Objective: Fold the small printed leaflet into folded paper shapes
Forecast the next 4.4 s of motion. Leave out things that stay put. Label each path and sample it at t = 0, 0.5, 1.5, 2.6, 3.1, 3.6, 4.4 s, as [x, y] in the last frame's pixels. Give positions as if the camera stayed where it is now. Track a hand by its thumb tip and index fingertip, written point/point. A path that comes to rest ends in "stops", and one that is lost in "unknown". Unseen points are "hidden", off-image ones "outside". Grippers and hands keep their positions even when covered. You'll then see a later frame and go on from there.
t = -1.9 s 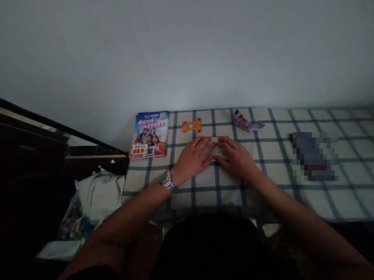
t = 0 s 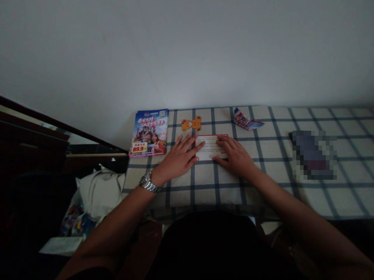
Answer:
left hand: [197, 158]/[205, 144] [197, 161]/[214, 157] [216, 169]/[221, 156] [214, 162]/[218, 153] stops
right hand: [215, 157]/[215, 143] [214, 157]/[214, 143] [222, 150]/[217, 147] [224, 151]/[218, 147] [223, 151]/[220, 148] [224, 145]/[222, 145] [227, 136]/[225, 138]

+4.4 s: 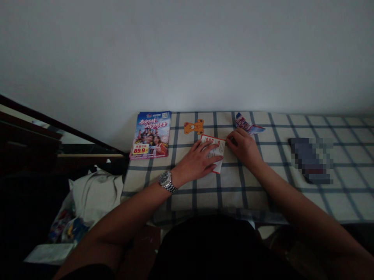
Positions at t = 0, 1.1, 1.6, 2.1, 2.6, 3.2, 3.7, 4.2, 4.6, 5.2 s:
left hand: [215, 165]/[222, 158] [213, 158]/[218, 151] stops
right hand: [229, 139]/[227, 142] [223, 147]/[220, 146] [224, 156]/[221, 155] [223, 168]/[219, 156] [226, 156]/[223, 153] [223, 139]/[223, 141] [225, 135]/[223, 137] [223, 152]/[222, 152] [223, 164]/[220, 158] [223, 171]/[220, 160]

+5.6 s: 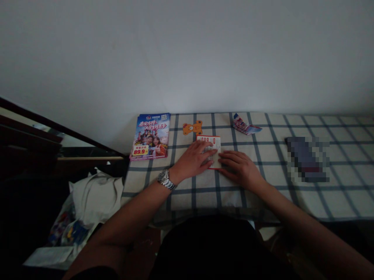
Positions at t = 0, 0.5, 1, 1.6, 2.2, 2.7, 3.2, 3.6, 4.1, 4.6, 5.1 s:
left hand: [213, 162]/[217, 152] [212, 166]/[213, 162] [210, 160]/[210, 157] [207, 146]/[210, 140] [207, 144]/[208, 137] [207, 142]/[207, 138] [205, 144]/[207, 139] [205, 144]/[208, 142] [208, 147]/[209, 144] [211, 148]/[210, 147] [213, 149]/[210, 150]
right hand: [221, 170]/[218, 163] [221, 171]/[219, 163] [223, 159]/[221, 158] [220, 146]/[219, 147] [219, 146]/[218, 143] [217, 142]/[216, 135] [217, 143]/[217, 139] [217, 143]/[218, 137] [218, 138]/[218, 141] [218, 140]/[219, 144] [216, 143]/[218, 146]

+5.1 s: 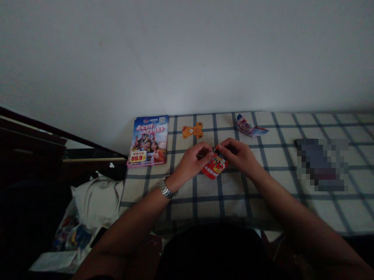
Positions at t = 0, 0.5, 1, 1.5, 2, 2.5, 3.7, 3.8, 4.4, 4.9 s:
left hand: [215, 154]/[212, 155] [216, 156]/[213, 157] [217, 157]/[213, 158] [217, 157]/[213, 159] [213, 153]/[209, 154] [213, 151]/[214, 147] [209, 147]/[206, 143] stops

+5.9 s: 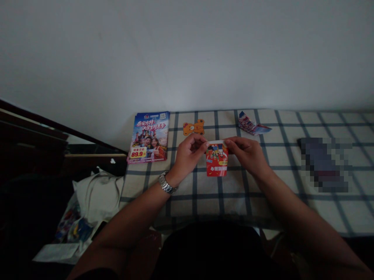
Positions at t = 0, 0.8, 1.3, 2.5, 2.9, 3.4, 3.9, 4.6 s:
red and white printed leaflet: [217, 159] [217, 159] [216, 160] [216, 165] [214, 162] [215, 167] [214, 163] [212, 163]
left hand: [210, 144]/[206, 144] [210, 144]/[204, 144] [214, 149]/[210, 150] [216, 151]/[213, 154] [213, 147]/[210, 148] [215, 151]/[213, 156] [212, 147]/[210, 152] [214, 152]/[211, 153]
right hand: [225, 142]/[221, 145] [222, 145]/[222, 153] [219, 148]/[218, 154] [217, 155]/[218, 162] [217, 154]/[217, 160] [217, 157]/[219, 165] stops

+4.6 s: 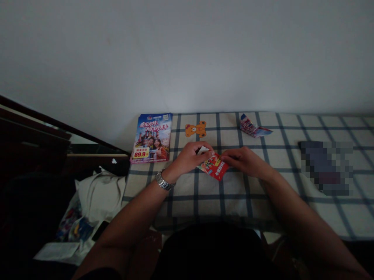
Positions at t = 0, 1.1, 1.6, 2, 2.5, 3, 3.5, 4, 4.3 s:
red and white printed leaflet: [213, 164] [214, 166] [212, 163] [212, 158] [212, 156] [216, 153] [218, 150] stops
left hand: [215, 153]/[213, 154] [217, 157]/[216, 159] [214, 151]/[211, 154] [212, 146]/[211, 149] [207, 140]/[208, 147] [210, 148]/[213, 143] [215, 161]/[219, 151] [215, 160]/[220, 150] [214, 163]/[220, 150]
right hand: [221, 159]/[223, 167] [218, 159]/[220, 166] [221, 156]/[221, 163] [224, 155]/[222, 160] [224, 153]/[223, 159] [228, 146]/[225, 148] [229, 143]/[226, 141] [222, 151]/[218, 142] [221, 151]/[218, 141]

